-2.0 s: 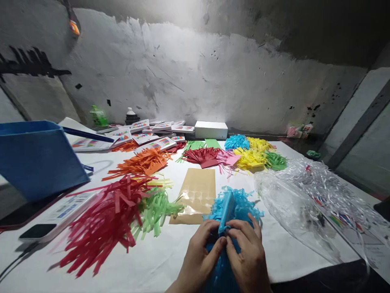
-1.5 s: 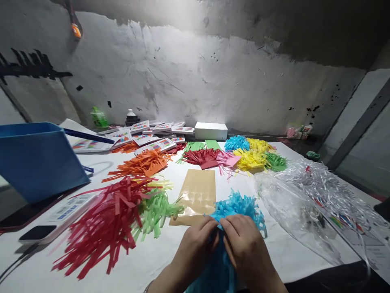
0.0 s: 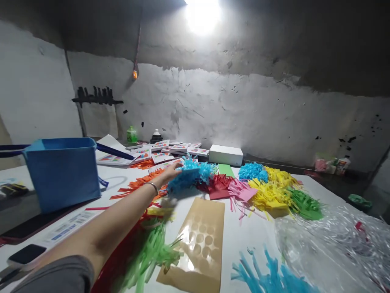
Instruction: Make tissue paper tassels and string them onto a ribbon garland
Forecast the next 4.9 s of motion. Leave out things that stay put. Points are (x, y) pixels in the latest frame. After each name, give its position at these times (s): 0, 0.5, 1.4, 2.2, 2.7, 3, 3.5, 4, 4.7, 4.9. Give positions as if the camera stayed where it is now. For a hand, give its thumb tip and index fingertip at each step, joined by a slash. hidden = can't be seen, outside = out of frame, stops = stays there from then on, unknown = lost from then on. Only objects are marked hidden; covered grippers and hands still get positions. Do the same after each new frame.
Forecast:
stack of blue fringed tissue sheets: (190, 175) (192, 183) stops
left hand: (187, 159)/(187, 157) outside (240, 291)/outside outside outside outside outside outside outside outside

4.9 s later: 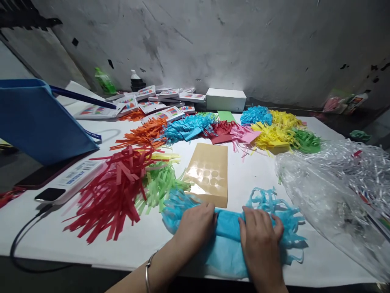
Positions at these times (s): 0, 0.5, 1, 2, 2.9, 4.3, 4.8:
blue fringed tissue tassel: (228, 224) (228, 228) (222, 231) (224, 241) (221, 238) (258, 209) outside
blue fringed tissue tassel: hidden hidden hidden hidden hidden (229, 238) (220, 211)
left hand: (213, 213)/(211, 218) (222, 227)/(222, 230) (207, 227)/(206, 233) (215, 239)/(214, 242) (218, 233)/(217, 241) (224, 239)/(229, 230) (226, 234)/(233, 229)
right hand: (241, 218)/(239, 214) (236, 240)/(227, 234) (237, 227)/(237, 237) (243, 250)/(232, 246) (231, 240)/(224, 245) (273, 217)/(265, 214) outside

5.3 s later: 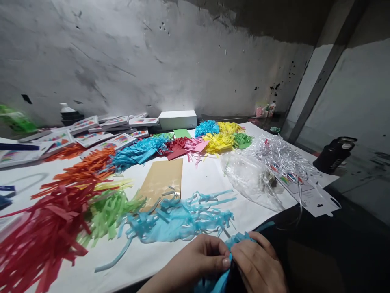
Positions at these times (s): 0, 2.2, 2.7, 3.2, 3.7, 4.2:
blue fringed tissue tassel: (230, 260) hidden hidden (193, 277) (180, 277) (182, 280)
left hand: (233, 265)/(228, 267) (254, 173)/(252, 174) (233, 210)/(231, 214) (188, 243)/(191, 249) (174, 248)/(179, 256) (178, 250)/(179, 263)

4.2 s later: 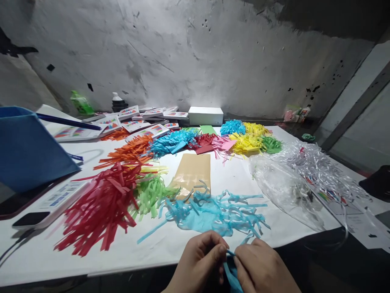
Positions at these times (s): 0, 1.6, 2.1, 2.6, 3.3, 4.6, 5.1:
blue fringed tissue tassel: (232, 273) (234, 277) (235, 277) (235, 281) (229, 271) (146, 174) (146, 174)
blue fringed tissue tassel: (204, 215) (204, 215) (204, 215) (204, 215) (204, 215) (206, 215) (213, 224)
left hand: (229, 243)/(224, 255) (232, 250)/(229, 265) (235, 251)/(230, 263) (231, 257)/(230, 268) (217, 262)/(223, 267) (149, 176)/(153, 175) (187, 205)/(189, 195)

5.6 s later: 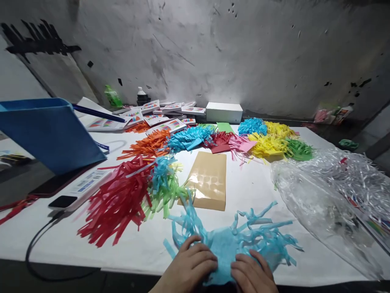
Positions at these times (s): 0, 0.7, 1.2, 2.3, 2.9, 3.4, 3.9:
blue fringed tissue tassel: (225, 248) (219, 240) (220, 247) (215, 260) (213, 269) (215, 268) (217, 273)
left hand: (211, 269)/(219, 269) (202, 234)/(207, 241) (221, 271)/(220, 259) (201, 250)/(202, 260) (205, 268)/(203, 275) (208, 267)/(211, 271) (204, 268)/(207, 276)

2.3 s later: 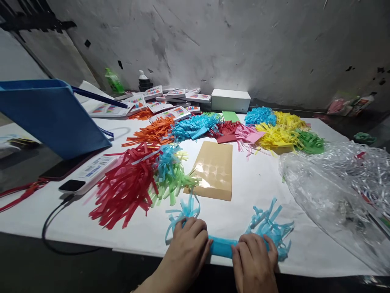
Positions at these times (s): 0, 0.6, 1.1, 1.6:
blue fringed tissue tassel: (222, 247) (222, 256) (223, 255) (225, 260)
left hand: (207, 236)/(208, 245) (212, 254)/(210, 259) (215, 253)/(218, 257) (211, 253)/(214, 261)
right hand: (238, 245)/(235, 253) (237, 263)/(230, 266) (235, 265)/(226, 257) (241, 258)/(237, 266)

